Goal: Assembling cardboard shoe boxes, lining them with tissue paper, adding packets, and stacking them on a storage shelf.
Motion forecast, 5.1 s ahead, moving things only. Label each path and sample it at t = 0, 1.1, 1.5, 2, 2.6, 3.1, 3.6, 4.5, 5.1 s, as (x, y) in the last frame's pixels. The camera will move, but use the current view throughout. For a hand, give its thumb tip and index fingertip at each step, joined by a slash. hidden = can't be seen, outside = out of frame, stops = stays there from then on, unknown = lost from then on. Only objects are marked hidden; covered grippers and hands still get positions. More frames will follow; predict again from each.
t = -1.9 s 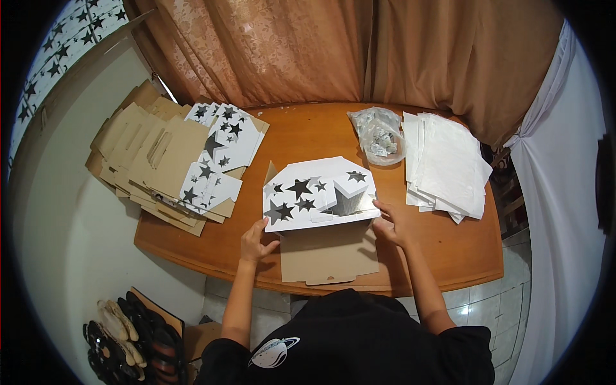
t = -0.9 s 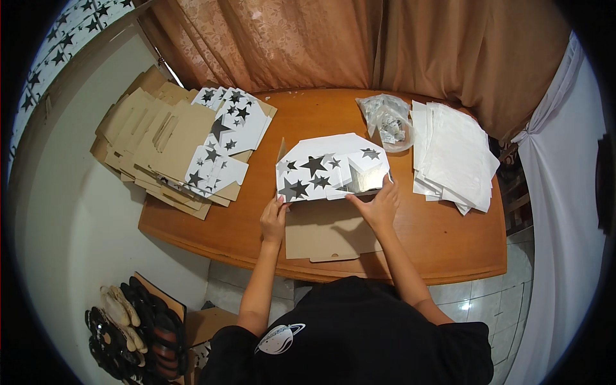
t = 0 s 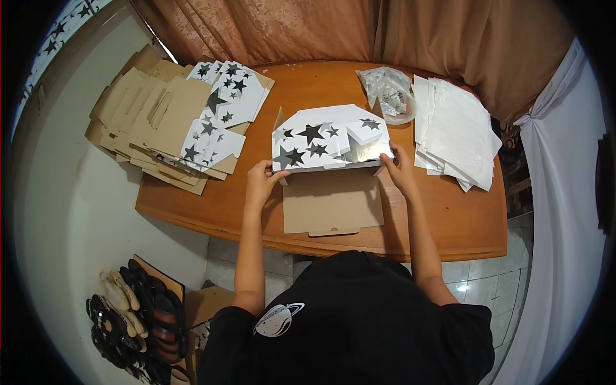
star-patterned cardboard shoe box: (331, 159) (327, 175) (326, 183) (320, 185) (325, 190) (326, 190) (324, 185) (325, 186) (323, 179)
left hand: (287, 175)/(277, 168) (277, 194)/(270, 195) (289, 210)/(243, 188) (290, 211)/(253, 184) (292, 214)/(258, 191) (300, 217)/(290, 191) (336, 227)/(330, 173) (295, 240)/(283, 198) (293, 200)/(284, 184)
right hand: (382, 156)/(386, 143) (375, 184)/(380, 176) (368, 207)/(379, 182) (338, 170)/(351, 140) (357, 188)/(355, 173) (381, 191)/(385, 172) (347, 217)/(360, 182) (373, 228)/(380, 193) (353, 199)/(354, 180)

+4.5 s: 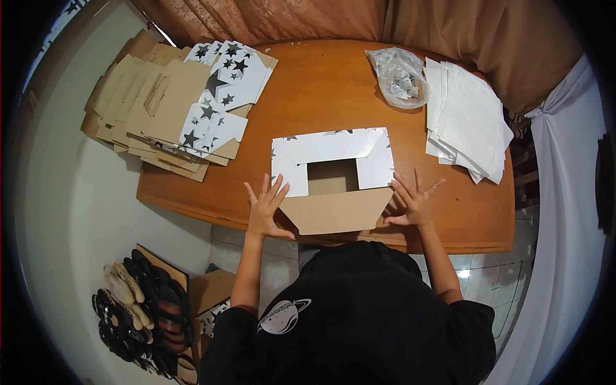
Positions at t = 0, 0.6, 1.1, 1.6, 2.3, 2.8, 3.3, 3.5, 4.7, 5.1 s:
star-patterned cardboard shoe box: (333, 173) (332, 166) (332, 166) (331, 163) (359, 135) (366, 131) (347, 157) (352, 164) (347, 157) (347, 157)
left hand: (301, 230)/(289, 185) (299, 187)/(290, 170) (323, 197)/(304, 178) (337, 199)/(348, 141) (403, 157)/(410, 109) (297, 174)/(303, 127) (299, 149)/(291, 129) (311, 148)/(300, 135) (446, 159)/(451, 149) (454, 154)/(454, 157)
right hand: (382, 218)/(391, 182) (362, 187)/(365, 168) (355, 193)/(360, 174) (366, 203)/(379, 178) (389, 192)/(424, 169) (388, 188)/(418, 142) (364, 200)/(363, 178) (361, 211)/(360, 201) (465, 174)/(469, 167) (464, 171)/(466, 165)

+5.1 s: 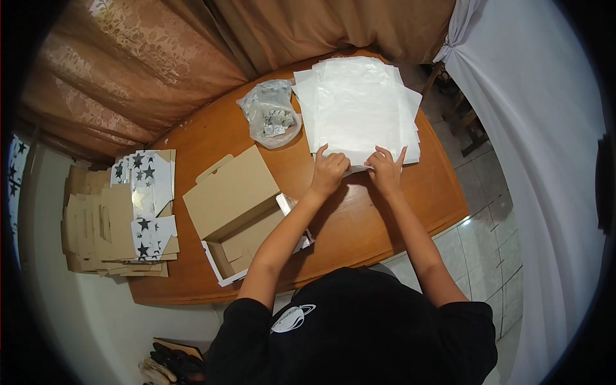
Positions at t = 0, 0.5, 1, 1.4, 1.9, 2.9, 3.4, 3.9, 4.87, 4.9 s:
white tissue paper sheet: (357, 112) (360, 113) (270, 164) (237, 209) (241, 214) (257, 210) (262, 211) (254, 214) (242, 222) (242, 222)
left hand: (344, 165)/(345, 169) (347, 161)/(348, 153) (253, 216)/(254, 214) (241, 270)/(238, 261) (244, 228)/(237, 209) (278, 244)/(277, 220) (280, 257)/(275, 224) (269, 263)/(276, 227) (265, 164)/(263, 154) (266, 157)/(263, 147)
right hand: (370, 169)/(369, 164) (373, 168)/(365, 161) (311, 214)/(286, 208) (280, 253)/(261, 251) (283, 259)/(265, 254) (279, 237)/(271, 223) (304, 239)/(285, 212) (292, 231)/(284, 212) (281, 147)/(280, 143) (283, 143)/(281, 139)

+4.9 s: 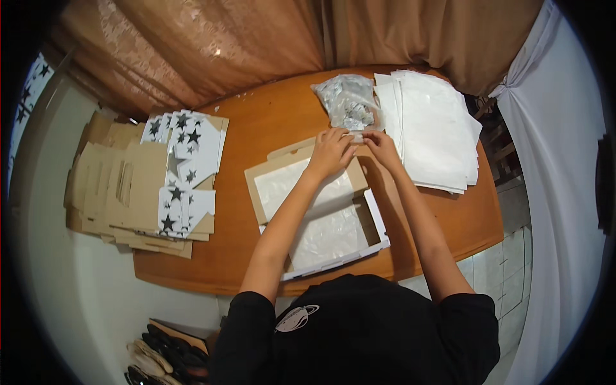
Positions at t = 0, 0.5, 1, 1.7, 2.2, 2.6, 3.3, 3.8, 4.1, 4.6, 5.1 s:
white tissue paper sheet: (312, 212) (312, 212) (312, 212) (310, 214) (311, 232) (313, 247) (304, 269) (304, 269) hidden hidden hidden
small silica gel packet: hidden (352, 118) (333, 166) (299, 244) (299, 244) hidden hidden hidden hidden hidden hidden
left hand: (354, 149)/(352, 138) (349, 146)/(347, 134) (306, 167)/(295, 143) (261, 200)/(255, 191) (270, 211)/(268, 201) (271, 243)/(287, 238) (287, 225)/(259, 210) (230, 219)/(252, 195) (249, 244)/(256, 219) (304, 243)/(256, 239) (303, 244)/(263, 238)
right hand: (365, 140)/(362, 135) (348, 125)/(350, 119) (343, 164)/(342, 162) (350, 174)/(359, 159) (358, 189)/(355, 183) (376, 203)/(368, 206) (360, 208)/(374, 182) (379, 167)/(365, 151) (380, 209)/(373, 190) (350, 228)/(374, 201) (353, 229)/(374, 203)

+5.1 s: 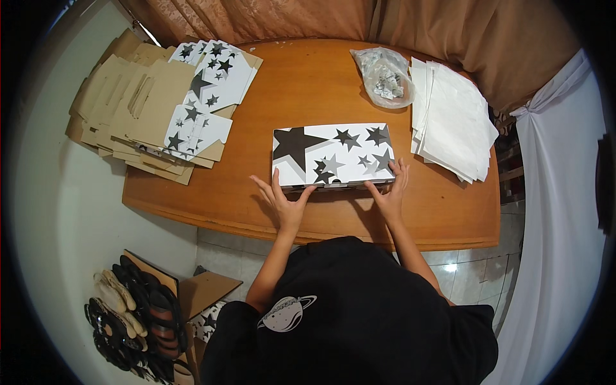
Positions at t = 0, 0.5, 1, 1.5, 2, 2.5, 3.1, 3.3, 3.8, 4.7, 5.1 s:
star-patterned cardboard shoe box: (333, 156) (333, 156) (334, 156) (331, 157) (333, 156) (332, 154) (332, 165) (344, 176) (361, 223) (110, 341) hidden
left hand: (312, 187)/(275, 170) (325, 193)/(322, 185) (327, 192)/(323, 186) (326, 192)/(324, 183) (315, 153)/(314, 133) (348, 175)/(337, 135) (357, 217)/(397, 169) (369, 220)/(407, 167) unknown
right hand: (365, 185)/(391, 164) (355, 188)/(354, 174) (342, 189)/(342, 176) (340, 188)/(339, 179) (321, 180)/(316, 163) (385, 152)/(387, 136) (398, 219)/(397, 200) (403, 209)/(406, 187) (412, 207)/(395, 196) (195, 271)/(149, 284) unknown

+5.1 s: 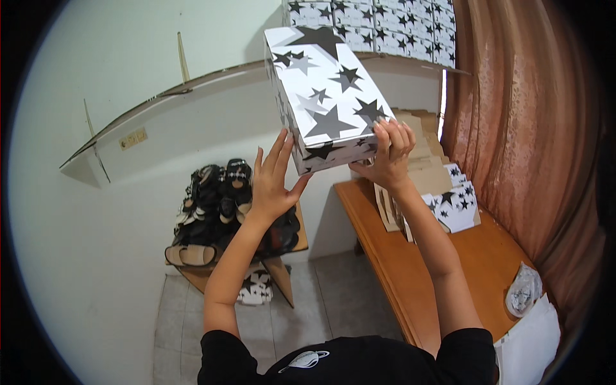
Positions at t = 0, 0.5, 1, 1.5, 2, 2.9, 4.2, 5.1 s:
star-patterned cardboard shoe box: (329, 98) (303, 3) outside outside outside outside hidden hidden
flat star-patterned cardboard box blank: (430, 193) (430, 193) (430, 193) (430, 193) (430, 193) (430, 193) (429, 200) (456, 271)
left hand: (308, 178)/(291, 137) (288, 65)/(275, 29) (295, 12)/outside outside outside (312, 25)/(302, 10) (407, 220)/(411, 205) (423, 274)/(435, 264)
right hand: (352, 158)/(372, 127) (329, 36)/outside outside outside outside (316, 24)/(321, 8) (407, 223)/(416, 207) (424, 298)/(437, 296)

